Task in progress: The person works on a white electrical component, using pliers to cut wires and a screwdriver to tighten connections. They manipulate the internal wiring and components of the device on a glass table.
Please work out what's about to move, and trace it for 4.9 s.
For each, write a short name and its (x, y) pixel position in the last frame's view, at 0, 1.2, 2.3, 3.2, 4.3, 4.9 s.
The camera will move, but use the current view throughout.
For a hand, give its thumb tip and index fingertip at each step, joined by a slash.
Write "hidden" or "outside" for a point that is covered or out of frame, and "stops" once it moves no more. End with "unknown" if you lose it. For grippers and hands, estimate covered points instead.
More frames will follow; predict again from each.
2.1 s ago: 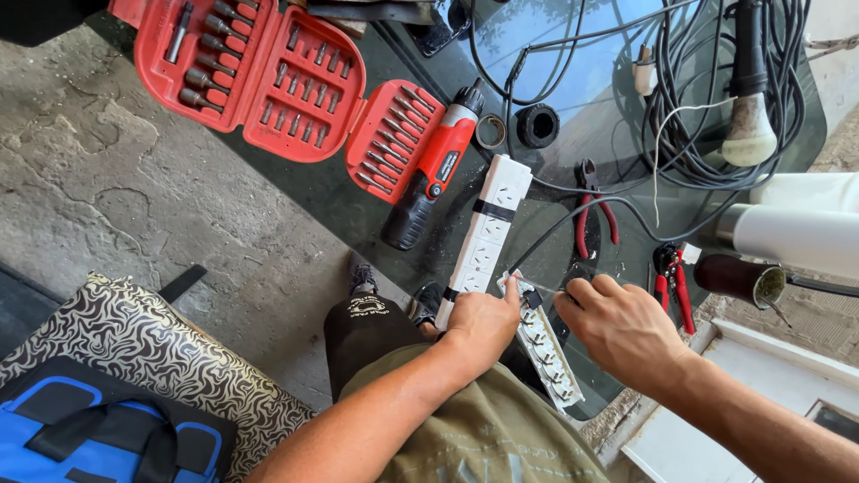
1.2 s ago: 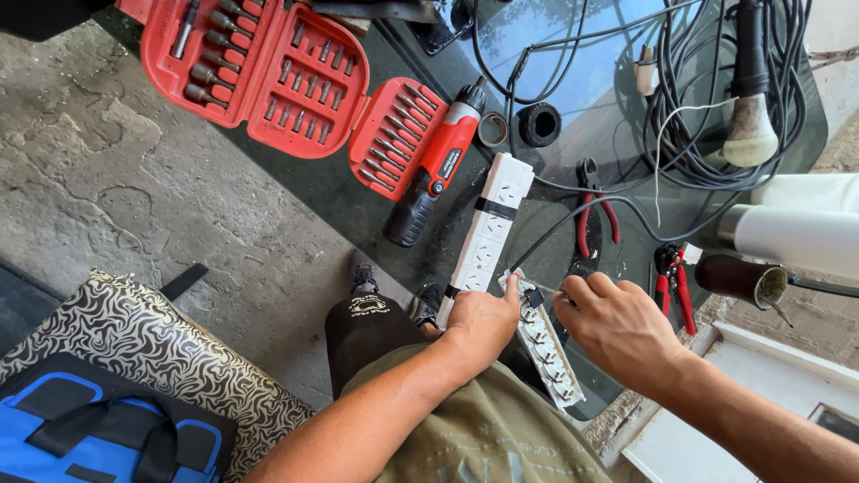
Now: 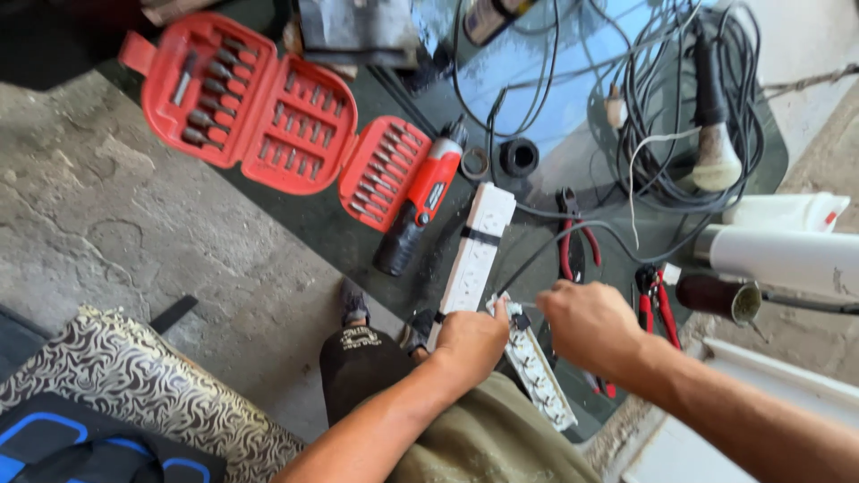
open white power strip body with metal contacts: (534, 366) (553, 372) (573, 360) (570, 387) (562, 394) (543, 387)
white power strip cover: (476, 251) (529, 323) (487, 345) (467, 326) (463, 276) (463, 276)
yellow and black screwdriver: (533, 306) (591, 392) (589, 380) (595, 399) (649, 422) (583, 350)
left hand: (485, 330)/(498, 301) (524, 330)/(541, 266) (486, 344)/(493, 280) (470, 318)/(464, 267) (517, 407)/(521, 395) (489, 378)/(509, 341)
right hand: (563, 322)/(558, 324) (595, 410)/(586, 377) (578, 387)/(575, 365) (570, 418)/(570, 369) (639, 422)/(647, 417) (574, 353)/(583, 345)

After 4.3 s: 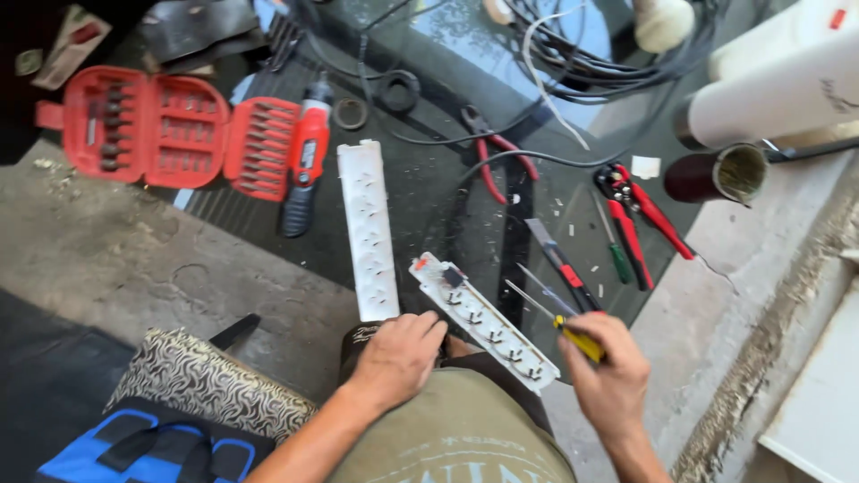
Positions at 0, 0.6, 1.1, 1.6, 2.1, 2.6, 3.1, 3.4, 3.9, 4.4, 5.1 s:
open white power strip body with metal contacts: (485, 323) (480, 323) (481, 323) (488, 332) (511, 351) (510, 334) (509, 318) hidden hidden hidden (499, 329)
yellow and black screwdriver: (573, 334) (466, 268) (453, 264) hidden hidden hidden hidden hidden hidden hidden hidden
left hand: (434, 344)/(436, 331) (423, 324)/(432, 283) (426, 317)/(432, 284) (435, 308)/(433, 276) (424, 315)/(429, 308) (418, 330)/(433, 292) (422, 323)/(423, 326) (421, 325)/(427, 319) (419, 323)/(422, 328) (436, 318)/(436, 315) (416, 320)/(431, 282)
right hand: (562, 337)/(568, 328) (456, 272)/(466, 262) (440, 273)/(452, 260) (409, 264)/(439, 265) (430, 275)/(419, 281) (407, 272)/(447, 266) (426, 271)/(425, 274) (440, 271)/(430, 268) (441, 268)/(437, 276) (429, 277)/(427, 272) (448, 258)/(441, 261)

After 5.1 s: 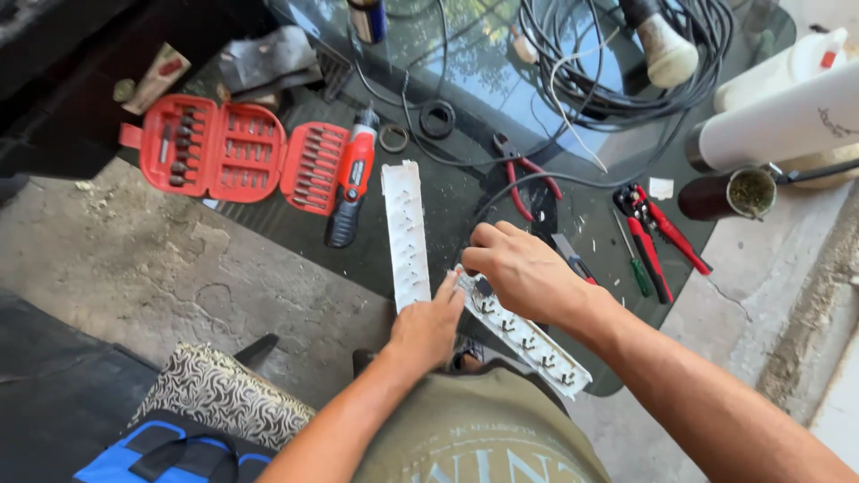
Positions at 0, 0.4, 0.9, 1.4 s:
yellow and black screwdriver: hidden hidden (528, 244) (475, 264)
right hand: (482, 264)/(475, 267) (471, 271)/(478, 273) (521, 251)/(521, 234) (461, 269)/(477, 272)

